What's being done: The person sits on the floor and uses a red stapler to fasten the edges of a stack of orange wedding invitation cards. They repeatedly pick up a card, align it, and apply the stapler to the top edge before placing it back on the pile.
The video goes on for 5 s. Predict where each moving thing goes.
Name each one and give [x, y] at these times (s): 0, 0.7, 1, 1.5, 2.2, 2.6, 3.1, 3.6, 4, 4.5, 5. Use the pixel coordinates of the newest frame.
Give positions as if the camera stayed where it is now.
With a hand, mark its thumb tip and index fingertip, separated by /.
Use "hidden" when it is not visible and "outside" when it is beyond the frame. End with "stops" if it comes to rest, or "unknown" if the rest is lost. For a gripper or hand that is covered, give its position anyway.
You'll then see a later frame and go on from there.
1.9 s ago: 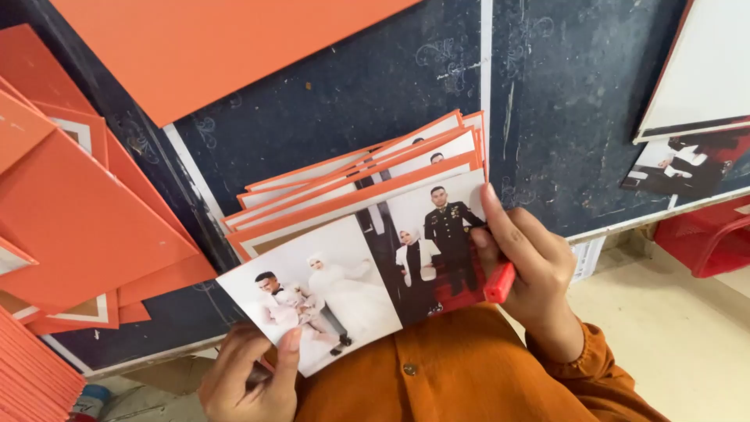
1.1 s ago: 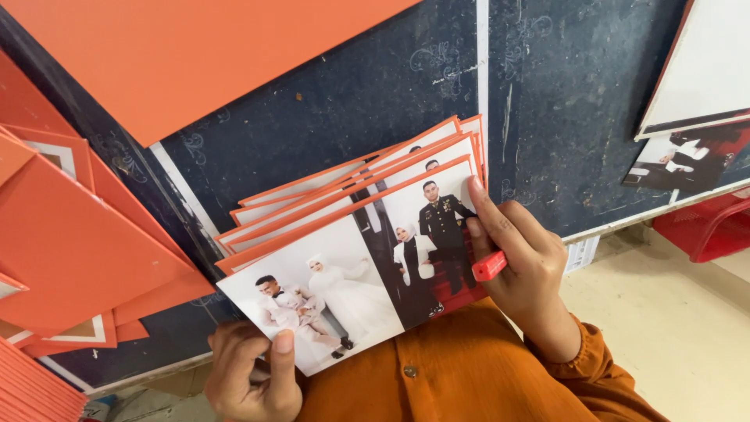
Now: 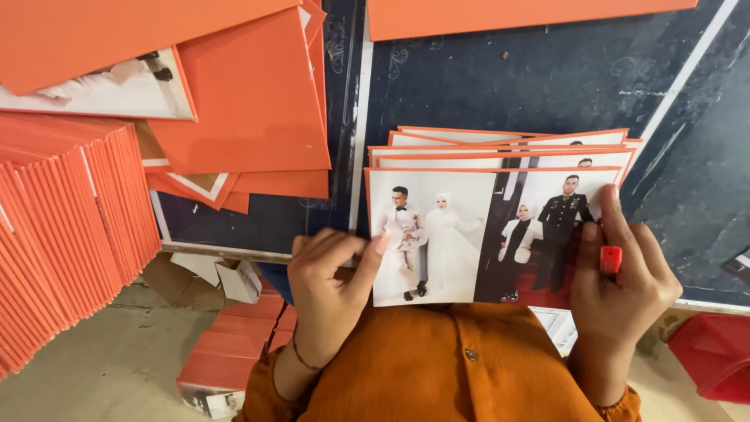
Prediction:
red stick-shaped tool: [611, 259] [596, 246] [584, 258] outside [603, 272] [593, 259] [589, 252] [592, 243] [599, 238] [596, 235] [608, 247]
folded wedding photo invitation: [490, 237] [557, 258] [493, 258] [467, 293] [480, 248] [477, 235] [476, 228] [481, 227] [481, 229] [480, 228] [486, 219]
left hand: [384, 241]/[368, 271] [539, 407]/[527, 393] [451, 307]/[423, 308] [412, 237]/[399, 258] [383, 280]/[362, 307] [382, 268]/[364, 294] [377, 259]/[363, 283] [382, 250]/[368, 277] [378, 243]/[358, 277] [378, 235]/[356, 273] [407, 221]/[367, 241]
right hand: [599, 220]/[613, 194] [583, 217]/[622, 187] [563, 219]/[629, 198] [534, 386]/outside [589, 232]/[621, 196] [586, 221]/[609, 189] [584, 213]/[606, 181] [585, 208]/[606, 176] [585, 203]/[609, 172] [586, 201]/[607, 172] [586, 225]/[618, 218]

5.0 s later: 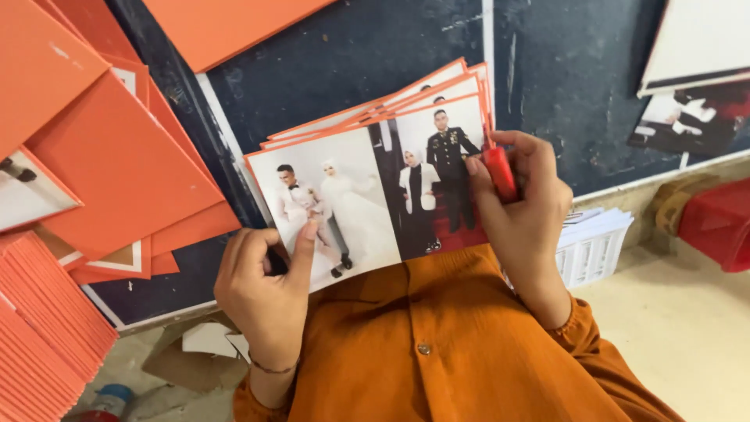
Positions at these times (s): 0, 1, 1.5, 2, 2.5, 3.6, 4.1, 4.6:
red stick-shaped tool: [500, 171] [538, 174] [499, 176] [503, 176] [467, 206] [463, 189] [433, 173] [307, 183]
folded wedding photo invitation: [381, 191] [385, 198] [385, 195] [392, 202] [389, 196] [388, 201] [382, 209] [357, 229]
left hand: [311, 223]/[283, 255] [314, 220]/[282, 261] [317, 222]/[284, 262] [323, 225]/[285, 262] [322, 224]/[283, 264] [323, 227]/[282, 266] [301, 237]/[279, 259] [326, 283]/[290, 279]
right hand: [474, 160]/[497, 141] [484, 203]/[495, 212] [483, 192]/[527, 211] [486, 204]/[494, 154] [484, 196]/[467, 145] [486, 186]/[468, 178] [450, 186]/[437, 173] [343, 187]/[306, 189]

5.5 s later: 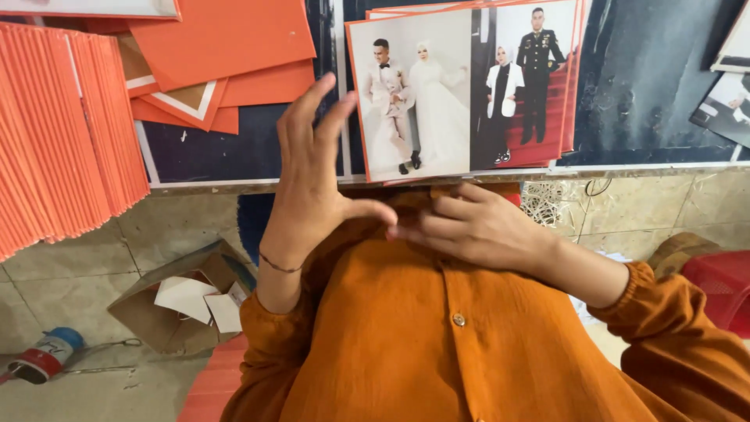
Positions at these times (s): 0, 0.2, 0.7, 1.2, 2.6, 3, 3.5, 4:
red stick-shaped tool: [394, 232] [469, 185] [538, 128] [385, 63] [668, 91] [635, 81] [590, 139] outside
folded wedding photo invitation: [466, 91] [466, 91] [442, 91] [486, 76] [479, 78] [494, 80] [482, 71] [482, 71]
orange-edged backing board: hidden hidden [437, 165] [513, 153] [480, 160] hidden hidden hidden
folded wedding photo invitation: [736, 41] [736, 41] [736, 41] [736, 41] [736, 41] [736, 41] [736, 41] [714, 38]
left hand: [406, 215]/[354, 99] [417, 184]/[375, 82] [357, 171]/[330, 142] [375, 159]/[337, 134] [401, 167]/[331, 98] outside outside outside
right hand: [427, 227]/[392, 222] [479, 201]/[481, 168] [549, 141]/[588, 102] [426, 114]/[399, 74] [682, 123]/[672, 99] [619, 104]/[611, 159] [584, 143]/[580, 129] [706, 27]/outside

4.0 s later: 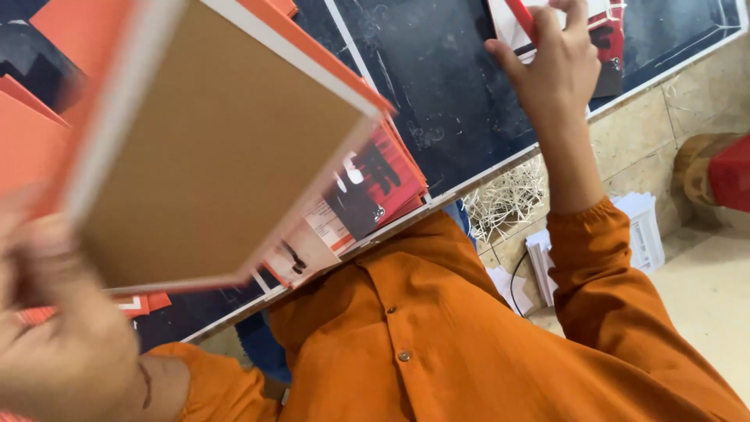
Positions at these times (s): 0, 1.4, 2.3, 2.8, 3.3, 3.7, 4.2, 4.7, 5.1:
red stick-shaped tool: [521, 18] [332, 302] hidden hidden hidden [570, 207] [423, 335] [528, 270] [502, 175]
orange-edged backing board: [211, 147] [293, 201] [293, 201] [293, 201] [293, 201] [293, 201] [293, 201] [306, 187] [298, 183]
folded wedding photo invitation: [527, 23] [356, 145] [182, 229] [209, 344] outside [130, 380] [340, 333] [401, 339] [378, 298]
left hand: [34, 223]/[37, 202] [294, 223]/[317, 209] [86, 253]/[46, 218] [166, 289]/[201, 251] outside [64, 396]/[81, 370] [352, 252]/[363, 204] [348, 216]/[341, 173] [242, 231]/[292, 211]
right hand: [489, 39]/[536, 28] [334, 257]/[349, 257] unknown

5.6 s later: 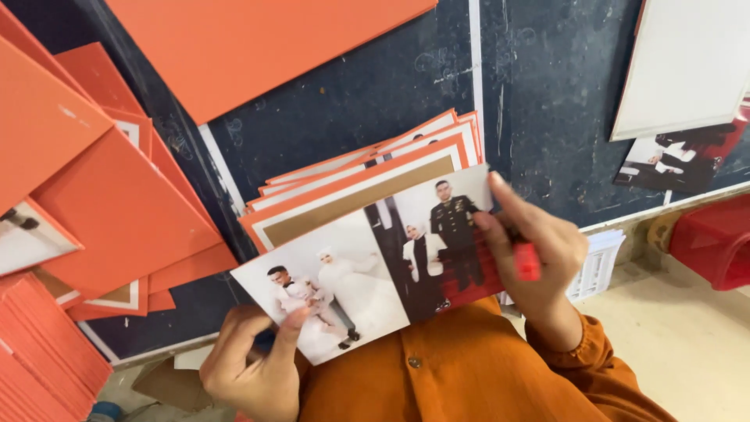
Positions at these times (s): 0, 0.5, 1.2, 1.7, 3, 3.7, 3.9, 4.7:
red stick-shaped tool: [527, 261] [484, 237] [486, 233] [500, 222] [471, 216] [468, 402] [609, 404] [481, 236]
folded wedding photo invitation: [375, 260] [363, 240] [366, 236] [379, 238] [428, 298] [370, 298] [419, 303] [373, 242]
left hand: [301, 304]/[282, 325] [281, 283]/[278, 309] [282, 274]/[278, 300] [283, 265]/[280, 290] [373, 361]/[356, 355] [310, 283]/[316, 298] [288, 312]/[296, 293] [278, 280]/[282, 304]
right hand: [485, 213]/[501, 182] [462, 191]/[470, 166] [464, 185]/[470, 163] [472, 178]/[474, 161] [462, 182]/[462, 158] [449, 328]/[432, 314] [557, 324]/[578, 315] [469, 191]/[471, 167]

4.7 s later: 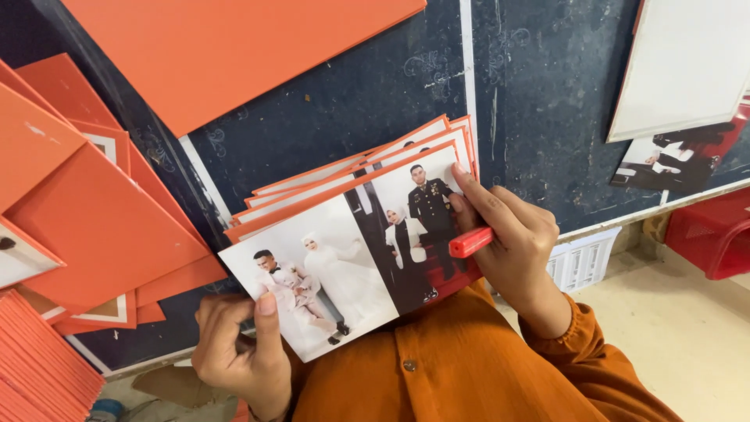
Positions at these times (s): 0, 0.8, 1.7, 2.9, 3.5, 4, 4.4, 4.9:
red stick-shaped tool: [471, 243] [470, 241] [492, 217] [465, 200] [535, 211] [511, 215] [516, 207] [438, 157]
orange-edged backing board: [342, 189] [342, 189] [342, 189] [342, 189] [342, 189] [481, 242] [481, 239] [485, 252]
left hand: [264, 291]/[269, 314] [264, 285]/[268, 307] [268, 276]/[272, 303] [282, 270]/[278, 300] [315, 264]/[269, 288] stops
right hand: [459, 196]/[460, 171] [459, 190]/[459, 167] [462, 179]/[462, 161] [482, 202]/[458, 155] [479, 240]/[477, 221] [470, 254]/[484, 260] [467, 252]/[517, 209] [486, 185]/[455, 161]

